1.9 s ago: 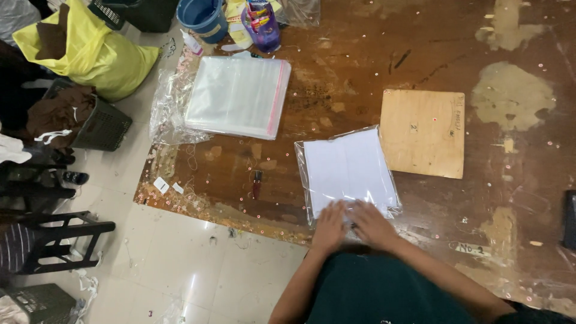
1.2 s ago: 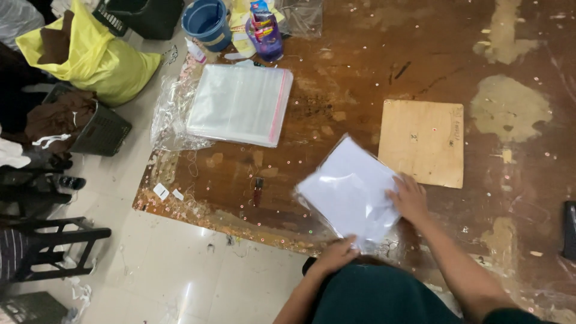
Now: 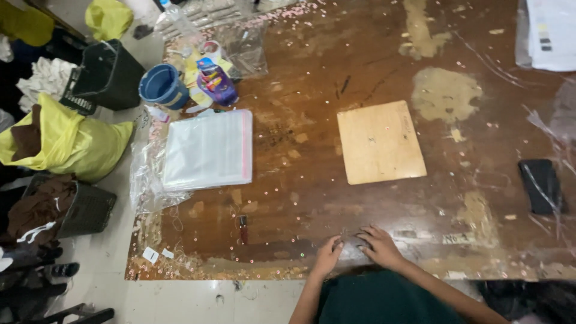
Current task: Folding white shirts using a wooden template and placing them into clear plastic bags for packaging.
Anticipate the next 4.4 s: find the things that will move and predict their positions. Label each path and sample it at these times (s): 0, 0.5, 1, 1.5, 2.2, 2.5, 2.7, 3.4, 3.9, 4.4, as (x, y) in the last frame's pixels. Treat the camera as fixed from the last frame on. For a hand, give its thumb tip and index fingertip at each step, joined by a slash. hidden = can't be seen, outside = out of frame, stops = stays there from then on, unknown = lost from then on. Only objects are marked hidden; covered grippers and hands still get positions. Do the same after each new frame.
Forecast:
white collared short-sleeve shirt: hidden hidden hidden outside outside outside outside outside outside (453, 221)
left hand: (341, 245)/(341, 238) (351, 248)/(349, 239) (390, 301)/(395, 289) outside outside outside outside outside outside (341, 279)/(345, 291)
right hand: (360, 247)/(357, 236) (375, 261)/(370, 242) (396, 319)/(409, 306) outside outside outside outside outside outside (402, 174)/(400, 157)

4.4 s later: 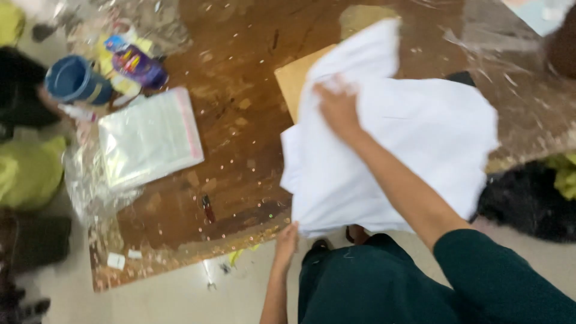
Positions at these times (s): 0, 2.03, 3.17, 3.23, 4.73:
white collared short-sleeve shirt: (383, 144) (326, 152) stops
square wooden template board: (301, 81) (390, 17) (405, 30) (348, 64) (268, 177)
left hand: (295, 224)/(301, 233) (280, 169)/(274, 159) (283, 205)/(275, 196) (277, 206)/(271, 198) (241, 236)/(242, 234)
right hand: (327, 109)/(321, 92) (438, 14)/(445, 18) (418, 27)/(422, 40) (386, 49)/(388, 54) (367, 197)/(381, 183)

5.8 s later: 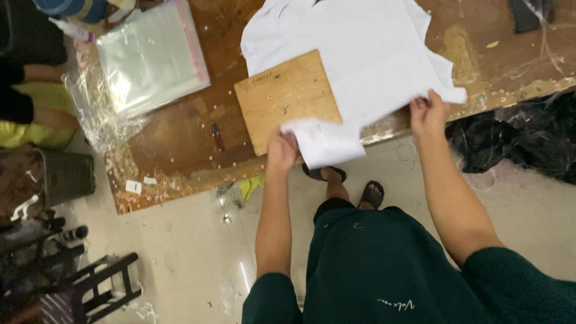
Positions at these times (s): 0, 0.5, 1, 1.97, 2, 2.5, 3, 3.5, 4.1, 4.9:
white collared short-sleeve shirt: (356, 63) (340, 54) (344, 52) (344, 63) (344, 66) (347, 78) stops
left hand: (282, 126)/(287, 125) (304, 127)/(303, 115) (301, 109)/(297, 100) (251, 50)/(249, 51) (254, 59)/(252, 57) (261, 100)/(265, 96) (276, 86)/(273, 81) (305, 83)/(297, 65) (314, 88)/(301, 68) (313, 89)/(301, 67)
right hand: (428, 88)/(437, 92) (343, 114)/(343, 99) (397, 61)/(401, 55) (384, 15)/(381, 4) (387, 22)/(384, 12) (403, 51)/(402, 47) (315, 58)/(321, 53) (317, 65)/(317, 63) (317, 64)/(323, 58) outside

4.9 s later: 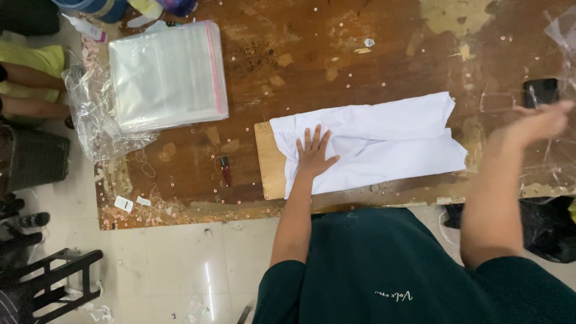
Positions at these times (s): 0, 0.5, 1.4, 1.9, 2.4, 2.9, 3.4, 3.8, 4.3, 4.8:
left hand: (337, 156)/(328, 130) (333, 149)/(327, 130) (308, 149)/(304, 135) (333, 152)/(328, 136) (440, 169)/(435, 151) (453, 176)/(443, 156) (449, 176)/(442, 156) (449, 174)/(441, 154) (449, 175)/(441, 154) (447, 173)/(446, 155)
right hand: (547, 109)/(541, 107) (376, 136)/(382, 119) (335, 132)/(332, 121) (420, 126)/(437, 113) (406, 114)/(412, 99) (449, 85)/(447, 85) (424, 108)/(423, 95) (411, 108)/(414, 105) (510, 49)/(511, 45) (430, 95)/(431, 92)

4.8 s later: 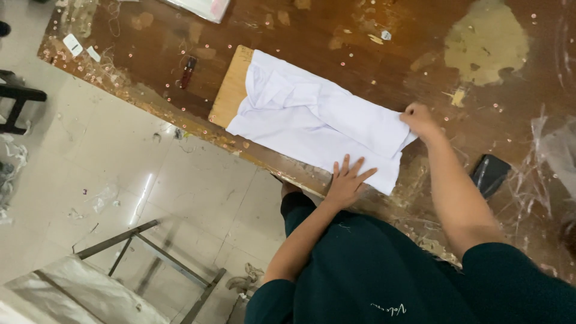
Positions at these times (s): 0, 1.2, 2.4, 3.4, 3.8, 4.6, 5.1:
white collared short-sleeve shirt: (320, 121) (257, 89) (298, 89) (302, 79) (322, 91) (323, 96) (321, 103)
square wooden template board: (231, 87) (228, 65) (315, 145) (378, 194) (417, 99) (412, 57) (412, 57)
left hand: (365, 183)/(375, 169) (208, 97)/(205, 105) (271, 128)/(267, 128) (310, 106)/(316, 89) (313, 137)/(327, 125) (294, 146)/(313, 125) (284, 142)/(299, 120)
right hand: (400, 115)/(403, 113) (271, 58)/(279, 55) (351, 97)/(359, 93) (381, 236)/(380, 239) (410, 146)/(416, 143) (357, 131)/(360, 132) (349, 145)/(348, 149)

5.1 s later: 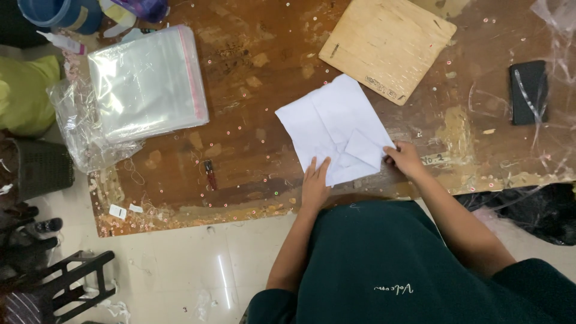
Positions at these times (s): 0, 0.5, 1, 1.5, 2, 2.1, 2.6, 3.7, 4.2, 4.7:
white collared short-sleeve shirt: (335, 130) (337, 138) (332, 138) (333, 143) (316, 114) (317, 113) (321, 116) (356, 145) (359, 147) (361, 148)
left hand: (328, 183)/(329, 157) (322, 185)/(326, 171) (313, 184)/(316, 175) (306, 170)/(303, 153) (294, 141)/(284, 128) (312, 158)/(305, 145) (348, 180)/(344, 162) (307, 176)/(304, 158) (325, 189)/(327, 168) (302, 157)/(305, 155)
right hand: (385, 149)/(386, 152) (381, 151)/(382, 154) (363, 153)/(361, 152) (364, 136)/(380, 112) (362, 118)/(368, 98) (364, 142)/(364, 127) (356, 165)/(356, 152) (386, 152)/(388, 133) (355, 151)/(351, 151) (350, 138)/(349, 140)

